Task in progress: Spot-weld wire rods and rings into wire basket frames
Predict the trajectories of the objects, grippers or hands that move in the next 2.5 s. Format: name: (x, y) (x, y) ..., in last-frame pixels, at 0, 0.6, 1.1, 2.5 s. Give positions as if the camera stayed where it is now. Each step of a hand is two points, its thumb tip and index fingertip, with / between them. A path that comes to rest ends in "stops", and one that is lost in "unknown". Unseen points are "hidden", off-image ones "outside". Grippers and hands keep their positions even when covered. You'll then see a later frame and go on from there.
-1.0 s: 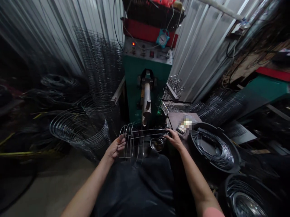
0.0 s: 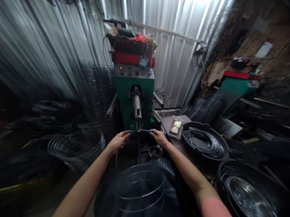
wire basket frame with handle: (140, 175) (139, 180) (140, 181) (139, 175)
left hand: (132, 134)/(132, 132) (131, 142)/(132, 138) (132, 142)/(135, 138) (133, 133)/(135, 133)
right hand: (150, 133)/(148, 132) (146, 139)/(143, 136) (147, 139)/(142, 136) (143, 132)/(141, 133)

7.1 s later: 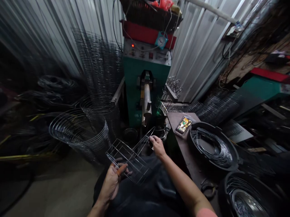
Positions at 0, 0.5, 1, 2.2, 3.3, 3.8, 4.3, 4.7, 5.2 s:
wire basket frame with handle: (129, 159) (132, 153) (132, 148) (129, 147) (134, 156) (131, 159) (128, 162) (128, 160) (129, 155)
short wire piece: (150, 138) (149, 131) (148, 127) hidden hidden hidden hidden hidden hidden
short wire piece: hidden hidden hidden hidden hidden hidden (245, 198) (156, 143) (151, 136)
left hand: (126, 165)/(121, 159) (130, 155)/(125, 152) (130, 150)/(125, 148) (129, 148)/(125, 146) (127, 167)/(126, 161) (126, 166)/(123, 163) (124, 170)/(122, 167) (123, 168)/(122, 166) (123, 162)/(124, 161)
right hand: (150, 137)/(150, 142) (149, 130)/(149, 134) (148, 126)/(148, 130) (146, 148)/(144, 151) (244, 214)/(239, 215) unknown

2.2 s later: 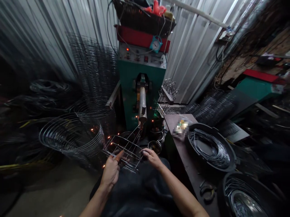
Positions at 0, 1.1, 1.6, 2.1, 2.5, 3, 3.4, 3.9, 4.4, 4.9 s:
wire basket frame with handle: (124, 152) (130, 162) (126, 165) (124, 168) (123, 166) (125, 161) (125, 158) (127, 153) (126, 151) (123, 153)
short wire piece: hidden hidden hidden (244, 200) (152, 147) (148, 139) (145, 136) (144, 131) hidden hidden
left hand: (124, 154)/(120, 151) (123, 174)/(121, 168) (121, 173)/(119, 169) (119, 177)/(118, 174) (118, 175)/(118, 173) (118, 168)/(119, 167) (119, 162)/(120, 162) (121, 155)/(122, 155) stops
right hand: (143, 153)/(140, 156) (245, 216)/outside unknown

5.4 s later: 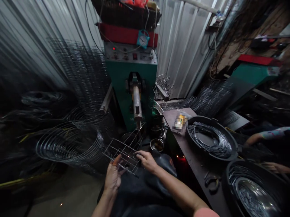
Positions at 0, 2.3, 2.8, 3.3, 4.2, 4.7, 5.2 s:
round wire basket frame: hidden (62, 142) (132, 177) (142, 167) hidden hidden hidden
U-shaped wire rod: hidden hidden hidden hidden hidden (210, 132) (233, 123)
left hand: (120, 159)/(119, 158) (41, 144)/(32, 147) (108, 156)/(108, 154) (118, 165)/(117, 159) unknown
right hand: (136, 157)/(133, 157) (159, 155)/(158, 152) (159, 163)/(151, 165) (154, 167)/(149, 163) (195, 137)/(196, 137) (216, 135)/(214, 134) (243, 126)/(242, 125)

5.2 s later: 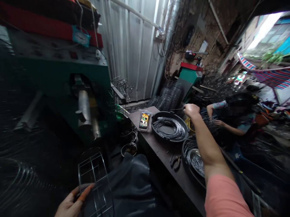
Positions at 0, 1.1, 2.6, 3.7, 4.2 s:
round wire basket frame: hidden (85, 161) (85, 159) (86, 154) (87, 152)
U-shaped wire rod: (178, 110) (114, 140) (120, 139) (108, 138) (106, 137)
right hand: (183, 111)/(183, 111) (119, 133)/(118, 134) (133, 132)/(133, 130) (110, 135)/(111, 136) (109, 133)/(109, 134)

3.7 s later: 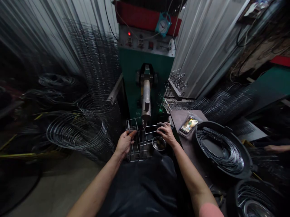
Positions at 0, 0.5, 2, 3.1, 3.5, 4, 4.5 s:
round wire basket frame: (137, 140) (137, 138) (136, 138) (130, 166) (132, 169) (127, 162) (130, 156)
U-shaped wire rod: (154, 133) (153, 130) (153, 132) (157, 165) (161, 166) (156, 157) (150, 148)
left hand: (138, 131)/(135, 132) (137, 128)/(135, 129) (139, 125)/(135, 126) (129, 202)/(130, 173) (126, 188)/(122, 168) (124, 174)/(121, 161) (129, 153)/(126, 151)
right hand: (157, 131)/(156, 132) (156, 128)/(155, 128) (155, 125)/(155, 126) (159, 134)/(153, 141) (176, 156)/(174, 151) (174, 162)/(171, 158) (157, 144)/(157, 144)

